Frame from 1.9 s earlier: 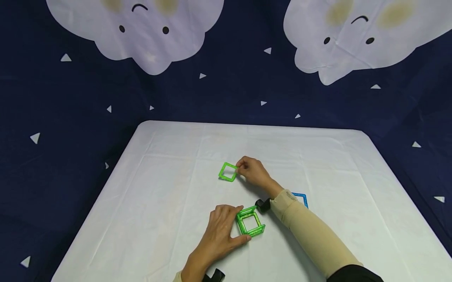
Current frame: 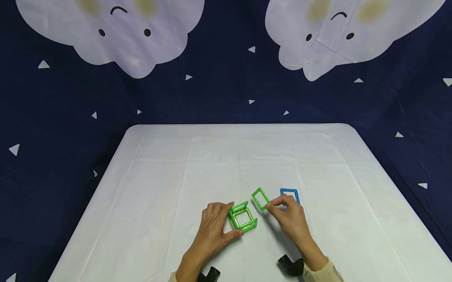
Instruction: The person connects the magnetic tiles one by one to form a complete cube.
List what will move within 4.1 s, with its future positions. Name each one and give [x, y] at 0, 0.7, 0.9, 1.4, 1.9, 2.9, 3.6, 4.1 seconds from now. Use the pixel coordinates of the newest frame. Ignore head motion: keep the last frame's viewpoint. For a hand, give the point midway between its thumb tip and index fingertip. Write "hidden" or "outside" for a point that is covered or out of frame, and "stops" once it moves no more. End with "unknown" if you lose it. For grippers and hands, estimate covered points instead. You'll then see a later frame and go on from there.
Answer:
green square magnetic tile: [261, 199] [258, 211] [256, 211] [253, 212] [253, 211] [255, 214] stops
right hand: [269, 206] [265, 218] [264, 220] [261, 217] [259, 216] [259, 214] [253, 204] [253, 204]

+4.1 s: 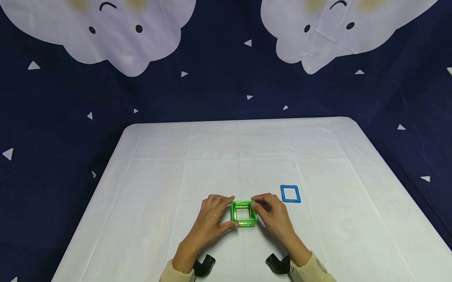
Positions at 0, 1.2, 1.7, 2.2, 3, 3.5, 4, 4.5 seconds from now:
blue square magnetic tile: [290, 193] [290, 193] [290, 193] [290, 193] [289, 194] [290, 192] [291, 183] [284, 178]
left hand: [237, 213] [240, 213] [239, 223] [238, 224] [233, 213] stops
right hand: [252, 203] [253, 198] [276, 195] [295, 191] [298, 194] [298, 194] [301, 185] [294, 182]

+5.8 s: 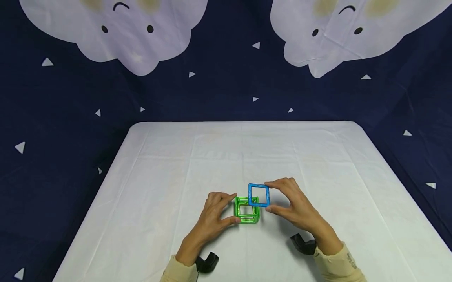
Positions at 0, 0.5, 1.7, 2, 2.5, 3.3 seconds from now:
blue square magnetic tile: [259, 195] [250, 202] stops
right hand: [267, 198] [258, 205] stops

